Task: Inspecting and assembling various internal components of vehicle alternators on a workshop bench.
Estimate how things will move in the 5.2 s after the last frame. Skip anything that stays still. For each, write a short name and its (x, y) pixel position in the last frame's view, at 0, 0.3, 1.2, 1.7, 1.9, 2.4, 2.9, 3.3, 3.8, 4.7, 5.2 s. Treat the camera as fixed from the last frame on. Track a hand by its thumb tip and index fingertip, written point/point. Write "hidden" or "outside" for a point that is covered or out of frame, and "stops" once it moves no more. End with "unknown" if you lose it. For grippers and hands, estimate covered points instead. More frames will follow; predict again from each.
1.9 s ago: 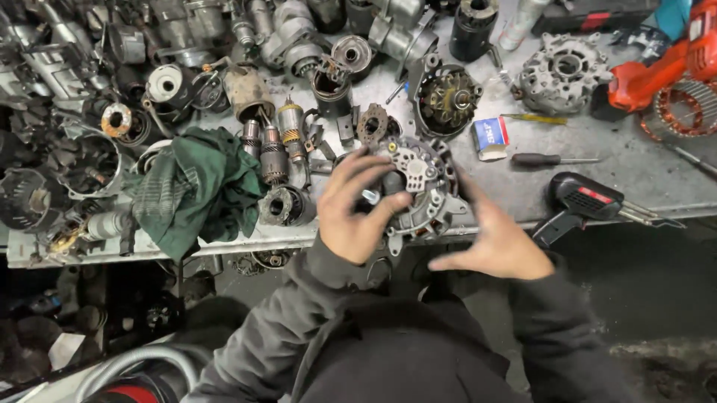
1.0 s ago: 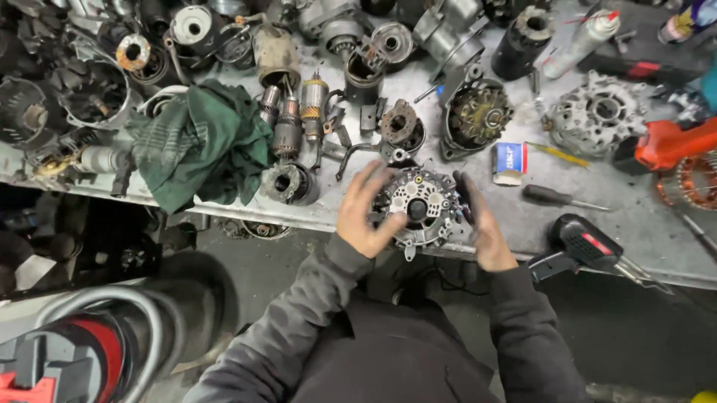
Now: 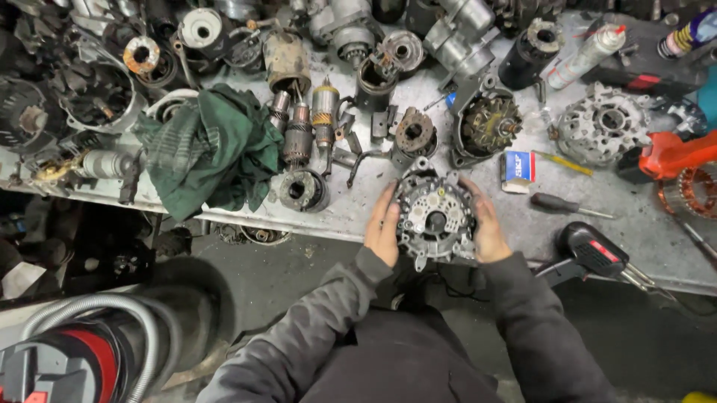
left hand: (394, 204)/(394, 182) (400, 202)/(401, 180) (403, 180)/(411, 178) (405, 181)/(412, 176) (405, 181)/(414, 175) (400, 183)/(409, 174) (416, 254)/(394, 181) (413, 249)/(400, 184) (400, 173)/(404, 179) stops
right hand: (483, 196)/(460, 179) (473, 205)/(465, 194) (485, 182)/(468, 180) (461, 166)/(448, 183) (457, 167)/(435, 179) (457, 175)/(445, 175) (462, 247)/(463, 207) (452, 255)/(458, 211) (474, 191)/(456, 187) (481, 194)/(460, 192) (463, 173)/(443, 181)

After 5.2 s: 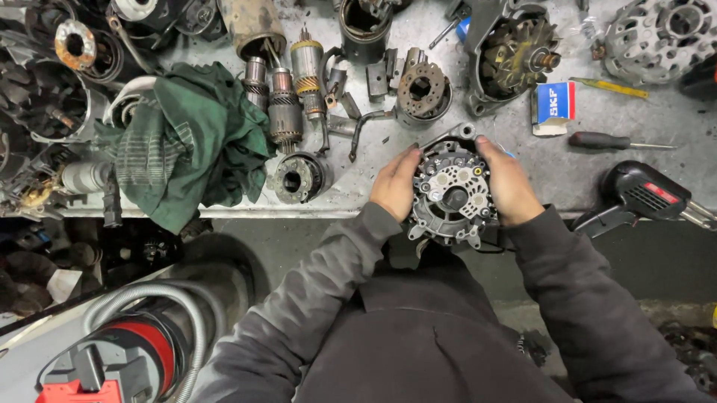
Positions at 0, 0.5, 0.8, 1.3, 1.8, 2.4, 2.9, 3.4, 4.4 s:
assembled alternator: (453, 195) (451, 197) (452, 194) (451, 205) (456, 191) (446, 207) (444, 204) (447, 201) (450, 191)
left hand: (412, 154)/(415, 148) (411, 161)/(415, 151) (421, 147)/(425, 145) (411, 163)/(412, 165) (425, 176)/(412, 146) (444, 251)/(419, 157) (445, 248)/(420, 156) (411, 216)/(375, 173) (410, 143)/(416, 149)
right hand: (484, 138)/(460, 147) (488, 141)/(472, 148) (500, 130)/(470, 137) (503, 135)/(483, 167) (509, 167)/(488, 173) (453, 212)/(456, 188) (453, 209)/(453, 189) (496, 194)/(508, 163) (508, 152)/(488, 141)

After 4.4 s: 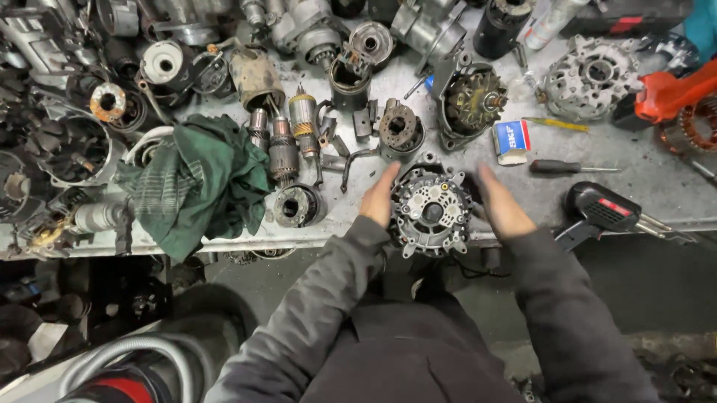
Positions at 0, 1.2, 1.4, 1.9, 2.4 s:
left hand: (392, 167)/(399, 175) (409, 252)/(385, 167) (429, 265)/(414, 168) (423, 255)/(423, 171) (420, 256)/(424, 170)
right hand: (476, 170)/(461, 166) (443, 228)/(443, 202) (439, 225)/(443, 202) (437, 223)/(444, 200) (434, 222)/(443, 199)

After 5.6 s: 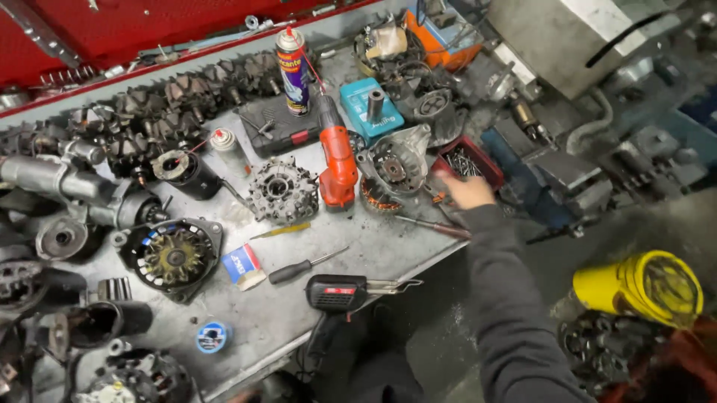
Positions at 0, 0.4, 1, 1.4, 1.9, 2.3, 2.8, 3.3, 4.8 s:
bunch of long bolts: hidden hidden hidden hidden (467, 238) (442, 275) (416, 312) (413, 323) (425, 318)
right hand: (444, 172)/(464, 188) (472, 171)/(476, 163) (474, 191)/(478, 186) (501, 185)/(498, 185) (503, 221)/(488, 217) (510, 181)/(506, 175) (460, 185)/(467, 178) (490, 171)/(490, 169) (484, 171)/(485, 167)

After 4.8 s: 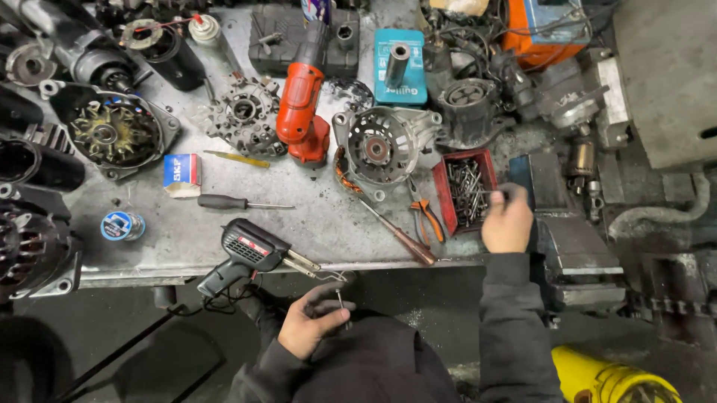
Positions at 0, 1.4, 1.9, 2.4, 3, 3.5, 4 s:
bunch of long bolts: (343, 308) (376, 261) (375, 268) (367, 283) (348, 286) (340, 289) (391, 254)
left hand: (343, 316)/(341, 286) (370, 260)/(371, 237) (373, 267)/(372, 245) (368, 275)/(369, 256) (349, 276)/(349, 263) (343, 278)/(344, 264) (389, 245)/(396, 232)
right hand: (491, 196)/(495, 193) (375, 301)/(378, 234) (372, 302)/(374, 244) (384, 298)/(383, 245) (463, 184)/(481, 157) (462, 174)/(468, 165) (414, 237)/(413, 233)

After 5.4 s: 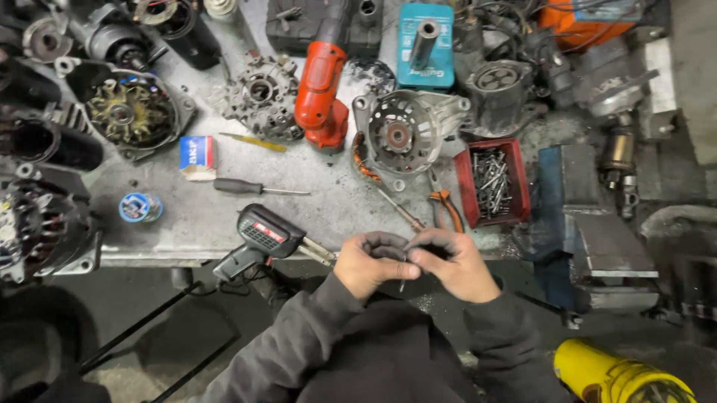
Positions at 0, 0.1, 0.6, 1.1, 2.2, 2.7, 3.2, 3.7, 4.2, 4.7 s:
bunch of long bolts: (403, 270) (407, 270) (380, 272) (399, 262) (383, 285) (384, 280) (416, 253) (404, 257) (384, 263) (382, 264)
long steel bolt: hidden hidden hidden hidden hidden (488, 219) (426, 253) hidden hidden hidden
left hand: (411, 269)/(407, 246) (412, 271)/(406, 250) (385, 275)/(380, 260) (398, 250)/(408, 238) (383, 274)/(385, 259) (383, 269)/(387, 253) (418, 247)/(419, 226) (404, 249)/(406, 225) (382, 255)/(382, 235) (380, 256)/(380, 238)
right hand: (414, 255)/(412, 249) (422, 249)/(420, 246) (478, 176)/(486, 165) (449, 223)/(437, 225) (479, 212)/(489, 207) (498, 234)/(496, 240) (438, 270)/(431, 275) (504, 231)/(497, 232) (476, 213)/(493, 211) (479, 207)/(484, 215)

